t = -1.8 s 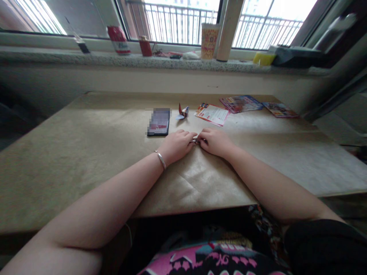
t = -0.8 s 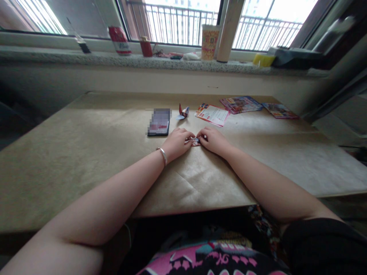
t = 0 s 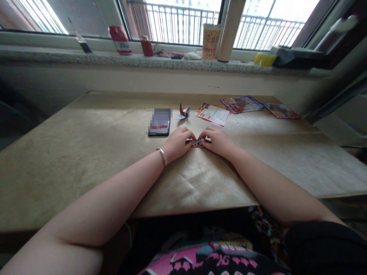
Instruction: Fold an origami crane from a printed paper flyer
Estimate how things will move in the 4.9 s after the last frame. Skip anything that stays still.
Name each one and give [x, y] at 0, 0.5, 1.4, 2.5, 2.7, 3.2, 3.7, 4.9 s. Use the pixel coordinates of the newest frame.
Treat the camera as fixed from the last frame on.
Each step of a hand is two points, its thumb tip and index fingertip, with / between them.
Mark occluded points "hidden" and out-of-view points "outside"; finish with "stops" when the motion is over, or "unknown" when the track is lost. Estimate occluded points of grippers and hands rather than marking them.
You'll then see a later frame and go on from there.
right hand: [200, 142]/[200, 141] [199, 144]/[199, 143] [204, 144]/[205, 145] [213, 146]/[211, 146] [211, 142]/[210, 145] [200, 143]/[201, 144] [202, 141]/[203, 142] [205, 138]/[202, 139]

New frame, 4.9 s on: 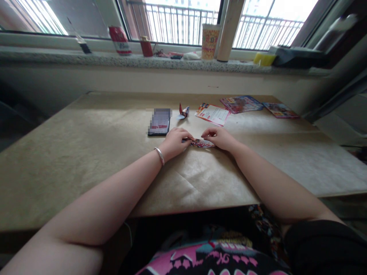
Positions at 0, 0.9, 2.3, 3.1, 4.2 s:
left hand: [191, 141]/[193, 142] [195, 144]/[195, 145] [192, 145]/[195, 146] [194, 145]/[195, 146] [198, 153]/[201, 145]
right hand: [204, 138]/[201, 138] [201, 143]/[201, 143] [199, 147]/[200, 147] [202, 143]/[202, 144] [207, 141]/[201, 142]

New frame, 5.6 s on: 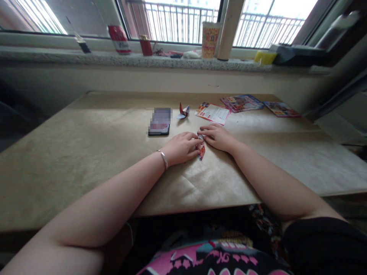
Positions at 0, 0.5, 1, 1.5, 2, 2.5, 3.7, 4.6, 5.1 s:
left hand: [199, 152]/[203, 143] [199, 152]/[203, 143] [195, 150]/[198, 144] [195, 145]/[196, 143] [195, 146]/[197, 143] [196, 144]/[195, 143] [194, 140]/[193, 142] stops
right hand: [204, 137]/[197, 134] [203, 138]/[197, 132] [205, 145]/[201, 146] [202, 144]/[199, 144] [203, 143]/[199, 144] [203, 141]/[200, 143] [201, 141]/[201, 141] [199, 138]/[200, 138] [200, 142]/[200, 142]

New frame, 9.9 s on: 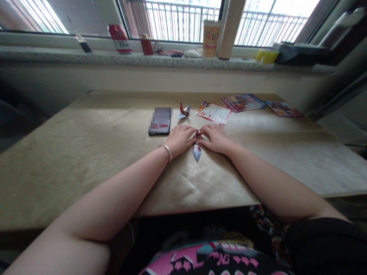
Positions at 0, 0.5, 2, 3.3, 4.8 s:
partly folded printed paper: [197, 147] [199, 148] [201, 145] [197, 139] [198, 138]
left hand: [196, 139]/[197, 132] [194, 142]/[196, 137] [189, 138]/[196, 142] stops
right hand: [198, 142]/[199, 137] [202, 138]/[202, 139] [205, 139]/[199, 142] [202, 140]/[201, 141] [200, 143]/[201, 143]

